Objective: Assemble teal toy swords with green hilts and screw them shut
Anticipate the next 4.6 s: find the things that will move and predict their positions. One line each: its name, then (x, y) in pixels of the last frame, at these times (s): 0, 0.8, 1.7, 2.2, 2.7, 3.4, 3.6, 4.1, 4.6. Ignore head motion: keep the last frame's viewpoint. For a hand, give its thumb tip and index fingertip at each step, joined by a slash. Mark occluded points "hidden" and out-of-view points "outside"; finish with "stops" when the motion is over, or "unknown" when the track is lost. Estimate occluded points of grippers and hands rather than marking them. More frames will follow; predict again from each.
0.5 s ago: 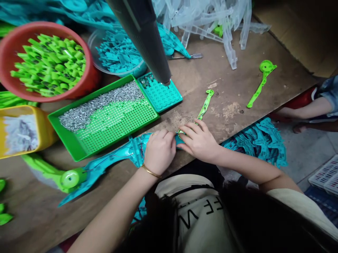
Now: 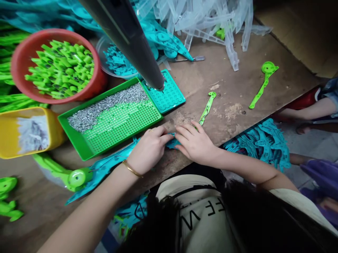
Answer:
long teal toy body shell: (130, 150) (140, 165) (119, 167) (139, 157) stops
green hilt half with ribbed inside: (205, 114) (200, 115) (198, 117) (199, 112) (197, 117) (198, 119) stops
clear plastic blade insert: (231, 51) (231, 51) (231, 51) (231, 51) (232, 52) (225, 84) (207, 111) (206, 116) (202, 119)
left hand: (165, 139)/(174, 137) (161, 141)/(173, 146) (168, 145)/(177, 137) (194, 149)/(190, 136) (192, 148)/(189, 135) (198, 154)/(187, 131) (199, 153)/(187, 131) (197, 148)/(186, 132) (198, 150)/(188, 131)
right hand: (176, 146)/(177, 137) (176, 155)/(175, 141) (205, 127)/(203, 125) (196, 135)/(192, 132) (225, 70)/(240, 51) (228, 99)/(226, 101) (214, 115)/(214, 115) (200, 123)/(203, 121) (197, 125)/(208, 126)

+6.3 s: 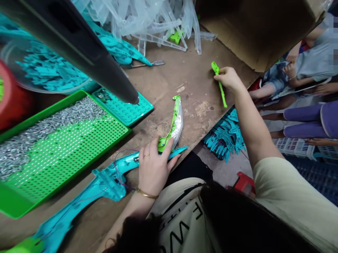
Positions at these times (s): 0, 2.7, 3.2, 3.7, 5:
long teal toy body shell: (110, 181) (102, 198) (102, 198) (102, 198) (113, 178)
green hilt half with ribbed inside: (173, 125) hidden hidden (169, 149) (170, 115)
green hilt cover with round disc: (220, 84) hidden (142, 141) (180, 137) (170, 135)
right hand: (213, 78)/(215, 75) outside (141, 167)/(118, 137) (177, 146)/(170, 124) (170, 159)/(156, 138)

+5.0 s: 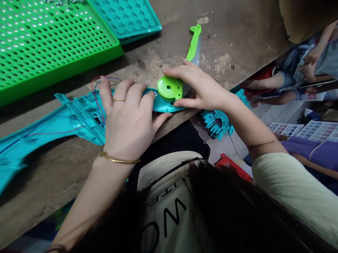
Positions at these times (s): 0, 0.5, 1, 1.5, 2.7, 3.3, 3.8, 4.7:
long teal toy body shell: (87, 118) (85, 123) (84, 125) (87, 135) (85, 123) stops
clear plastic blade insert: (197, 56) (197, 56) (191, 66) (190, 72) (188, 82) (185, 76) (186, 74) (189, 78)
green hilt cover with round disc: (189, 60) (189, 55) (185, 65) (185, 70) (179, 79) (175, 79) (176, 78) (182, 77)
left hand: (171, 115)/(156, 94) (184, 112)/(179, 88) (177, 112)/(179, 92) (175, 116)/(179, 96) (200, 58)/(193, 67) (201, 50)/(186, 63) (199, 58)/(187, 73) (202, 67)/(190, 78)
right hand: (175, 107)/(159, 74) (176, 101)/(159, 66) (190, 31)/(192, 25) (190, 31)/(193, 35) (197, 21)/(199, 23) (187, 42)/(184, 58) (190, 42)/(184, 60) (181, 55)/(189, 65)

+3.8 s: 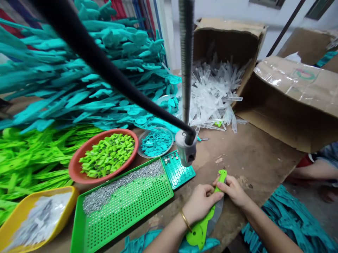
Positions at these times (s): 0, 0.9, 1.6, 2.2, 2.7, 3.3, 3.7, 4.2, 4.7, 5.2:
long teal toy body shell: (142, 243) (142, 243) outside outside outside outside outside outside outside outside
clear plastic blade insert: (216, 214) (219, 218) (228, 198) (231, 210) (234, 205) (226, 198) (229, 202) (232, 235) (232, 227) (234, 218)
green hilt cover with round disc: (210, 211) (214, 210) (222, 195) (228, 197) (232, 192) (220, 188) (224, 191) (232, 210) (228, 211) (229, 203)
left hand: (224, 197)/(217, 204) (228, 207)/(220, 210) (220, 217)/(216, 216) (210, 233)/(198, 229) (207, 229)/(196, 227) (212, 226)/(196, 228) (212, 231)/(200, 231) (211, 247)/(200, 239) (210, 245)/(200, 235) (212, 243)/(200, 235)
right hand: (217, 185)/(215, 187) (212, 192)/(218, 193) (215, 215)/(214, 208) (215, 233)/(210, 210) (210, 230)/(209, 213) (213, 236)/(206, 219) outside/(208, 221) (223, 221)/(225, 208) (229, 200)/(227, 191) (242, 174)/(225, 179)

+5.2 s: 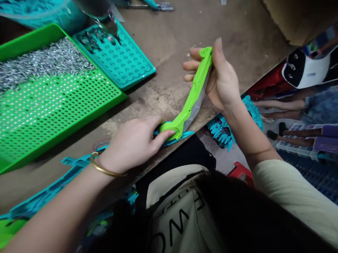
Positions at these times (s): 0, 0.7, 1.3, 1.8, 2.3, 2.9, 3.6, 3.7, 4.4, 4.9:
long teal toy body shell: (84, 167) (96, 152) (96, 140) (112, 170) outside (77, 203) (133, 155) (124, 148) (124, 156) (123, 154)
clear plastic blade insert: (198, 104) (200, 93) (202, 81) (173, 80) hidden (193, 95) (198, 91) (197, 93) (191, 103) (192, 99)
green hilt cover with round disc: (194, 95) (209, 87) (193, 81) (158, 71) hidden (180, 91) (192, 89) (191, 91) (185, 99) (185, 97)
left hand: (173, 131)/(164, 131) (174, 130)/(165, 122) (174, 124)/(164, 126) (109, 114)/(105, 139) unknown
right hand: (217, 44)/(190, 65) (174, 127)/(176, 118) (174, 143)/(170, 133) (193, 95)/(175, 111) (193, 109)/(180, 112) (199, 106)/(180, 118) (187, 127)/(196, 120) (194, 122)/(204, 112) (157, 148)/(151, 128) (161, 143)/(150, 130)

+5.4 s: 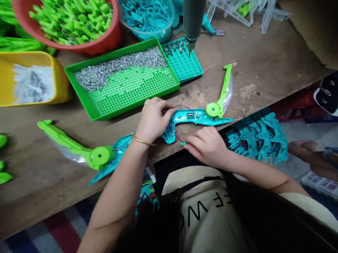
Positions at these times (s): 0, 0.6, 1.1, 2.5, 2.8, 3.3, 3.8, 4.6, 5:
long teal toy body shell: (168, 130) (169, 134) (166, 129) (146, 136) (143, 131) (144, 130) (143, 132) (154, 127) (154, 127)
clear plastic blade insert: (229, 93) (229, 93) (228, 97) (225, 98) (217, 90) stops
green hilt cover with round disc: (223, 91) (223, 91) (223, 94) (220, 94) (212, 86) stops
left hand: (174, 110)/(175, 110) (172, 123)/(175, 123) (169, 118)/(177, 117) (172, 120)/(176, 118) (169, 126)/(172, 119) (166, 130)/(170, 122) (163, 128)/(170, 125) (163, 133)/(169, 129) (164, 130)/(167, 132)
right hand: (186, 145)/(186, 136) (179, 133)/(173, 127) (171, 151)/(168, 148) (183, 123)/(174, 115) (179, 112)/(177, 111) (162, 115)/(159, 114) (161, 115)/(160, 116) (161, 120)/(163, 121) (160, 120)/(163, 121)

